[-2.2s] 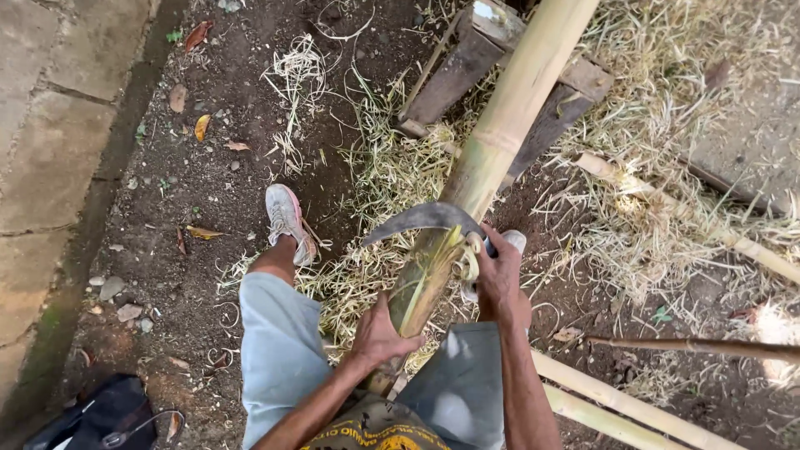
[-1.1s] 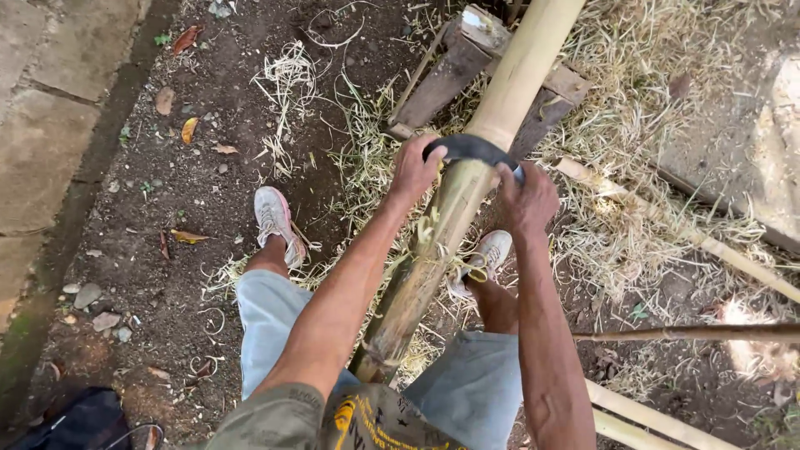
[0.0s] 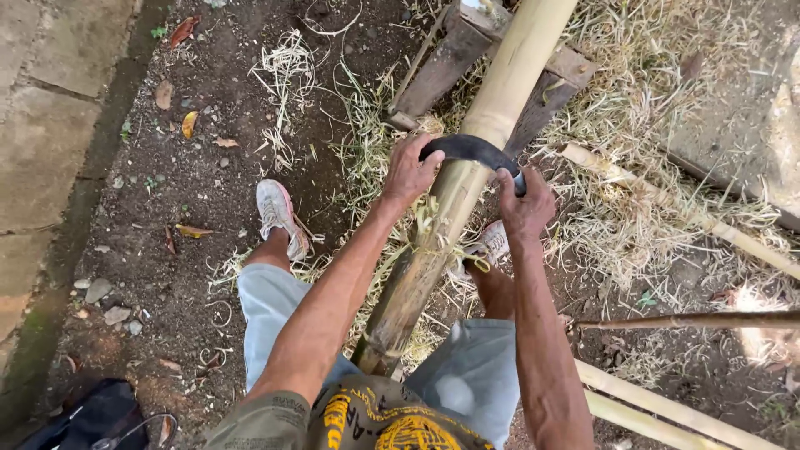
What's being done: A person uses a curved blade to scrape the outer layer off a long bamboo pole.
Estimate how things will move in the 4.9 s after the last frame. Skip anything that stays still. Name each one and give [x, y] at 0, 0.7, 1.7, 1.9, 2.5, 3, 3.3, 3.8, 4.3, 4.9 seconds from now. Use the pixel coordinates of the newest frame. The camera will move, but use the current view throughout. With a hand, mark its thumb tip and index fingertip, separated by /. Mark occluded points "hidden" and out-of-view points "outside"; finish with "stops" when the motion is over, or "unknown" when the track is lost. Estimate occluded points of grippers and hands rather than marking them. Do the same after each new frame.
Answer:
curved sickle blade: [472, 148] [431, 228] [457, 193] [442, 237] [469, 162] [442, 239] [456, 204] [479, 140] [437, 244] [484, 147]
left hand: [442, 154]/[435, 158] [400, 235]/[397, 234] [421, 197]/[421, 185] [403, 239]/[399, 237] [433, 171]/[429, 178] [405, 247]/[401, 243] [411, 220]/[416, 213] [446, 144]/[442, 149] [404, 249]/[392, 251] [457, 149]/[447, 149]
right hand: [503, 166]/[516, 176] [460, 248]/[474, 243] [488, 211]/[496, 212] [463, 252]/[475, 250] [499, 178]/[507, 193] [466, 253]/[481, 249] [480, 219]/[494, 222] [507, 162]/[517, 169] [464, 259]/[474, 256] [510, 170]/[514, 181]

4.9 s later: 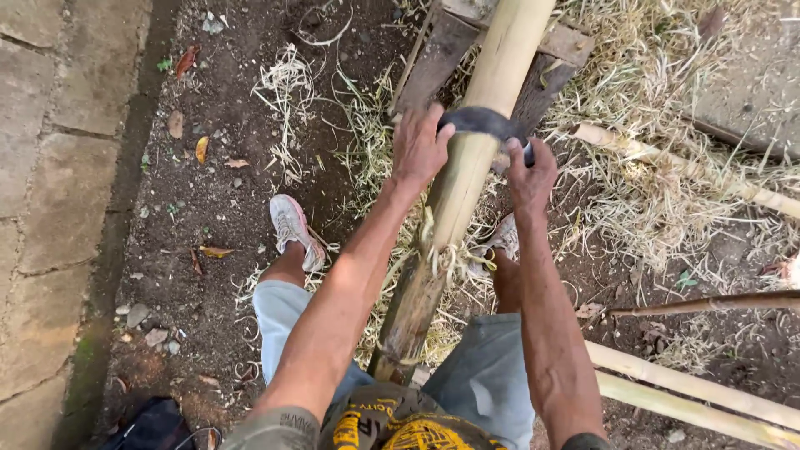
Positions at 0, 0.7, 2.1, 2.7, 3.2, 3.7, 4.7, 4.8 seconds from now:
curved sickle blade: [482, 120] [443, 229] [502, 196] [504, 185] [499, 192] [511, 195] [485, 306] [491, 306]
long thick bamboo pole: [459, 186] [459, 186] [459, 186] [466, 181] [465, 169] [463, 160] [473, 208] [466, 221]
left hand: [452, 125]/[442, 126] [410, 234]/[401, 226] [398, 236]/[399, 231] [457, 309]/[414, 271] [456, 314]/[411, 273] [453, 307]/[407, 266] [463, 309]/[418, 270] [460, 298]/[418, 263]
right hand: [512, 142]/[518, 153] [474, 251]/[482, 245] [495, 241]/[486, 259] [476, 227]/[479, 242] [477, 229]/[478, 245] [478, 226]/[481, 245] [501, 272]/[500, 280] [517, 279]/[518, 281]

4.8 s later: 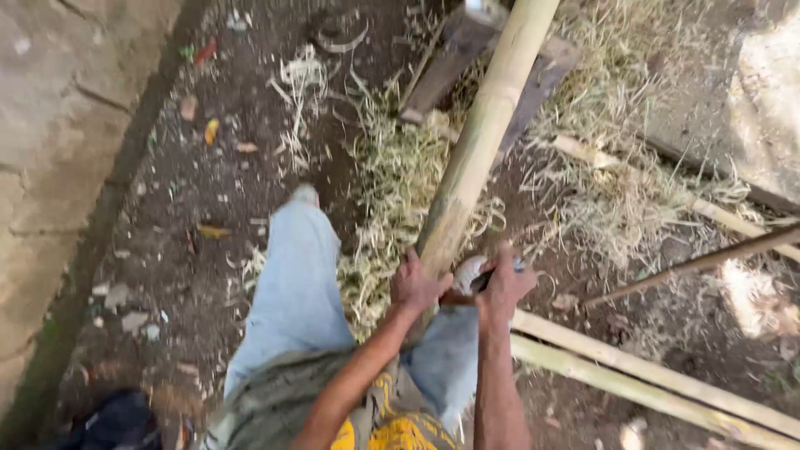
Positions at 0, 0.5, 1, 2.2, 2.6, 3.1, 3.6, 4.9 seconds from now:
curved sickle blade: [478, 278] [486, 192] [466, 187] [434, 256] [463, 191] [443, 227] [428, 267] [423, 277]
long thick bamboo pole: [469, 171] [444, 193] stops
left hand: [447, 277]/[407, 246] [437, 271]/[410, 238] [435, 189]/[436, 177] [405, 264]/[402, 254] [430, 198]/[427, 201] [415, 227]/[412, 227] [402, 267]/[397, 267] [394, 282]/[386, 276]
right hand: [502, 251]/[502, 254] [507, 234]/[511, 239] [497, 208]/[502, 206] [455, 267]/[469, 261] [489, 200]/[498, 201] [475, 244]/[483, 240] [457, 277]/[464, 269] [448, 290]/[458, 283]

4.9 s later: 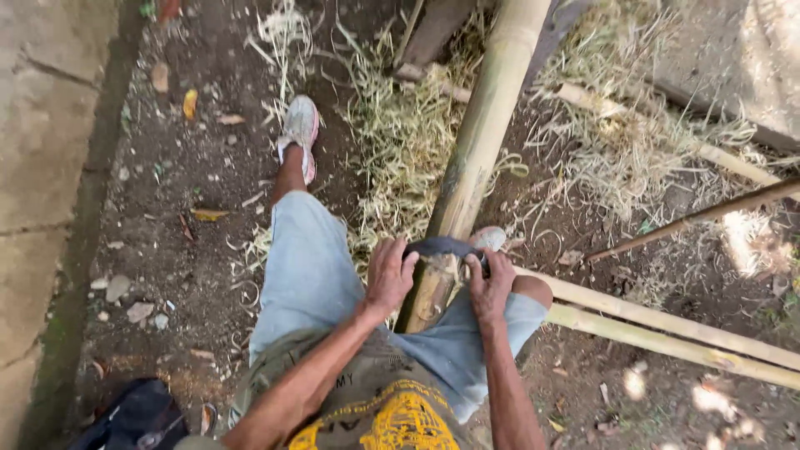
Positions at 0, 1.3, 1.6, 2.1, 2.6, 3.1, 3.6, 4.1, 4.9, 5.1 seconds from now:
curved sickle blade: [445, 246] [447, 244] [453, 221] [490, 136] [435, 243] [446, 224] [476, 146] [428, 255] [477, 142] [471, 165]
left hand: [416, 253]/[407, 247] [418, 250]/[408, 245] [429, 222]/[422, 223] [465, 140]/[455, 137] [419, 240]/[416, 238] [419, 228]/[410, 232] [450, 151]/[444, 152] [403, 257]/[395, 253] [454, 150]/[446, 150] [446, 170]/[440, 173]
right hand: [470, 258]/[480, 250] [473, 256]/[482, 250] [484, 236]/[484, 228] [509, 150]/[519, 163] [459, 252]/[473, 267] [483, 244]/[495, 254] [508, 165]/[522, 185] [460, 270]/[474, 282] [504, 156]/[525, 175] [497, 182]/[516, 201]

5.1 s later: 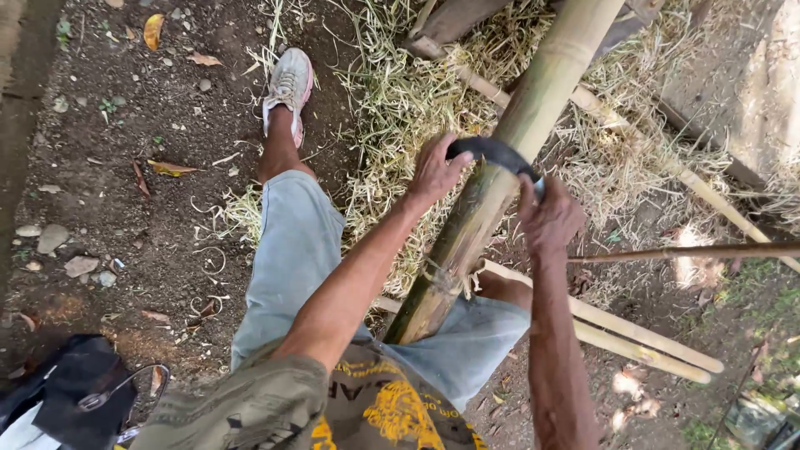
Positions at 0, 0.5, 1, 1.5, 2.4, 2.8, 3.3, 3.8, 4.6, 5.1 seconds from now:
curved sickle blade: [498, 151] [444, 226] [439, 235] [454, 233] [525, 86] [504, 133] [471, 191] [456, 214] [501, 153] [448, 237]
long thick bamboo pole: [496, 175] [496, 175] [522, 127] [528, 138] [510, 156] stops
left hand: [469, 152]/[460, 153] [420, 226]/[411, 220] [482, 212]/[476, 178] [492, 207]/[466, 170] [495, 84]/[487, 79] [475, 131]/[468, 124] [443, 191]/[439, 172] [431, 215]/[422, 213] [469, 151]/[461, 153] [421, 236]/[410, 232]
right hand: [524, 176]/[537, 198] [469, 248]/[482, 255] [458, 253]/[474, 241] [468, 246]/[481, 237] [543, 116]/[546, 131] [525, 156]/[529, 172] [488, 222]/[501, 223] [478, 236]/[486, 237] [526, 174]/[530, 186] [472, 259]/[486, 257]

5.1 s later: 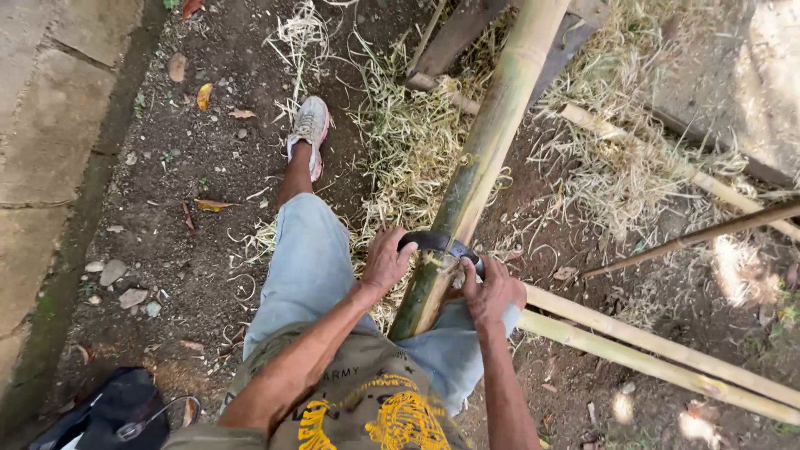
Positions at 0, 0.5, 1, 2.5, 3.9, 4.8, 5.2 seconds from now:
curved sickle blade: [441, 243] [472, 180] [506, 125] [466, 185] [440, 234] [496, 126] [505, 108]
left hand: [415, 243]/[406, 240] [445, 177]/[441, 184] [475, 126]/[475, 121] [438, 188]/[436, 194] [419, 237]/[418, 239] [472, 135]/[466, 138] [479, 112]/[479, 111]
right hand: [466, 261]/[482, 260] [496, 201]/[510, 203] [535, 145]/[548, 165] [498, 198]/[514, 219] [472, 247]/[486, 256] [528, 139]/[549, 158] [538, 113]/[560, 137]

